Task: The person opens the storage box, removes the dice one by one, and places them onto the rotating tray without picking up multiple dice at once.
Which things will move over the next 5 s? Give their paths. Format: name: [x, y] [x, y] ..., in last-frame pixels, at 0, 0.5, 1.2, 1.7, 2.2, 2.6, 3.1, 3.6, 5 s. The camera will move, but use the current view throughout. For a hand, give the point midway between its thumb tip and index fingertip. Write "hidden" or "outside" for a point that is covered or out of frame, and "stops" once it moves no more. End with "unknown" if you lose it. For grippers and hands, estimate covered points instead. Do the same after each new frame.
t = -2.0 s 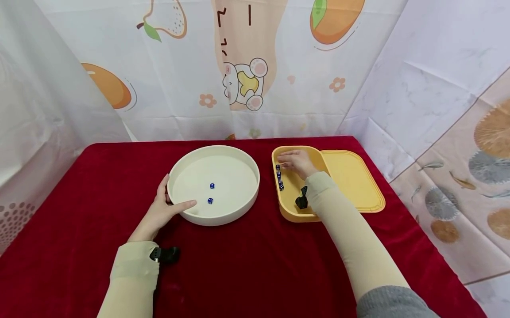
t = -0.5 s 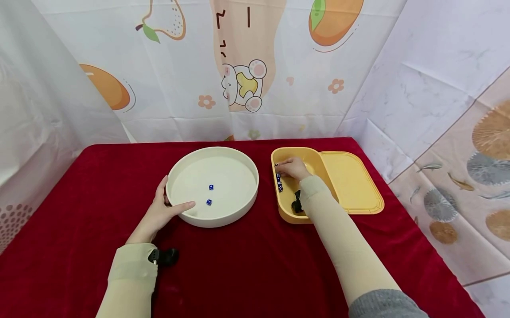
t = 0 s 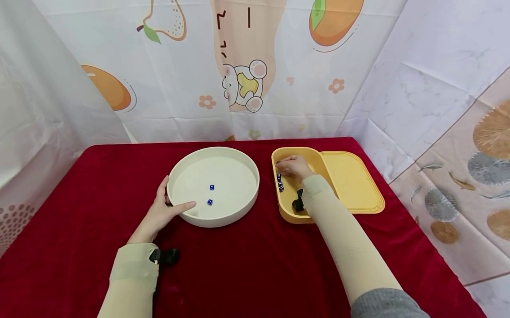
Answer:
blue die: [278, 163] [279, 153] [272, 142] [254, 144] [239, 152] [228, 161] [224, 173] [219, 181] [219, 190]
right hand: [276, 164] [279, 154] [269, 143] [250, 146] [235, 154] [224, 164] [219, 174] [215, 185] [215, 194]

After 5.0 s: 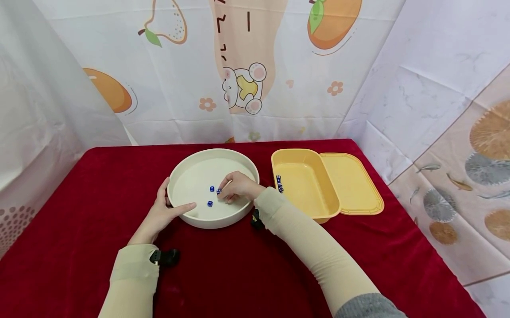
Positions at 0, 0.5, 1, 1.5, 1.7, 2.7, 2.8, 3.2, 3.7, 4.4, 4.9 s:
right hand: [215, 195] [215, 196] [215, 189] [221, 173] [227, 165] [268, 153] [272, 154] [277, 161] [277, 167] [276, 171] [276, 173]

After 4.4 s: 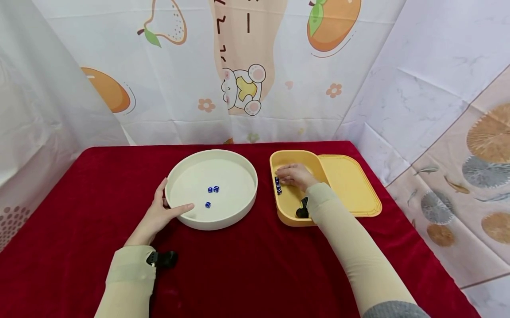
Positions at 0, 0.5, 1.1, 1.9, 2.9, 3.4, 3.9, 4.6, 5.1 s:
blue die: [277, 178] [277, 178] [276, 178] [277, 177] [277, 171] [275, 162] [267, 158] [253, 159] [240, 165]
right hand: [275, 172] [275, 174] [274, 179] [273, 177] [274, 166] [273, 159] [264, 153] [249, 157] [236, 166]

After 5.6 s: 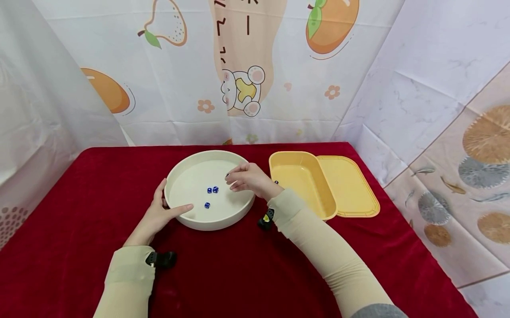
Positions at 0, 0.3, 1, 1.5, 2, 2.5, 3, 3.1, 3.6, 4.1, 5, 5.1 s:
blue die: [228, 176] [224, 180] [212, 192] [212, 195] [213, 197] [212, 201] stops
right hand: [223, 177] [219, 181] [207, 196] [208, 199] [209, 201] [208, 202] [208, 194] [209, 191] [217, 179] [238, 169] [269, 165] [271, 166]

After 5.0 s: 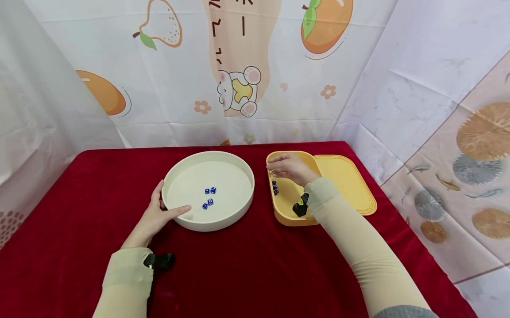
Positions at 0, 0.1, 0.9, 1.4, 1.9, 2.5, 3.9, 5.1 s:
blue die: [274, 183] [274, 183] [274, 183] [274, 183] [275, 183] [275, 184] [275, 183] [273, 169]
right hand: [266, 165] [268, 166] [273, 174] [272, 178] [271, 182] [271, 185] [271, 183] [270, 164]

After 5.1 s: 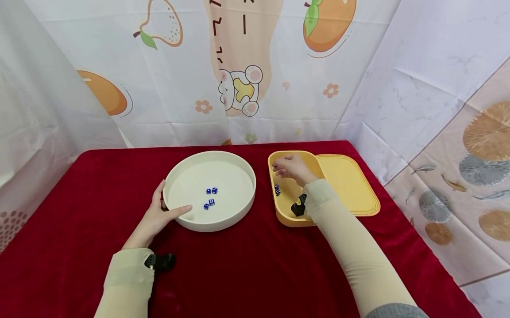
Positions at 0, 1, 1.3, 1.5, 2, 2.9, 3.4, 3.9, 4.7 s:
blue die: [275, 169] [261, 156] [254, 157] [248, 161] [236, 168] [219, 185] [211, 189] [205, 192] [200, 196]
right hand: [272, 164] [258, 150] [252, 151] [246, 153] [234, 166] [214, 185] [207, 190] [201, 194] [194, 200]

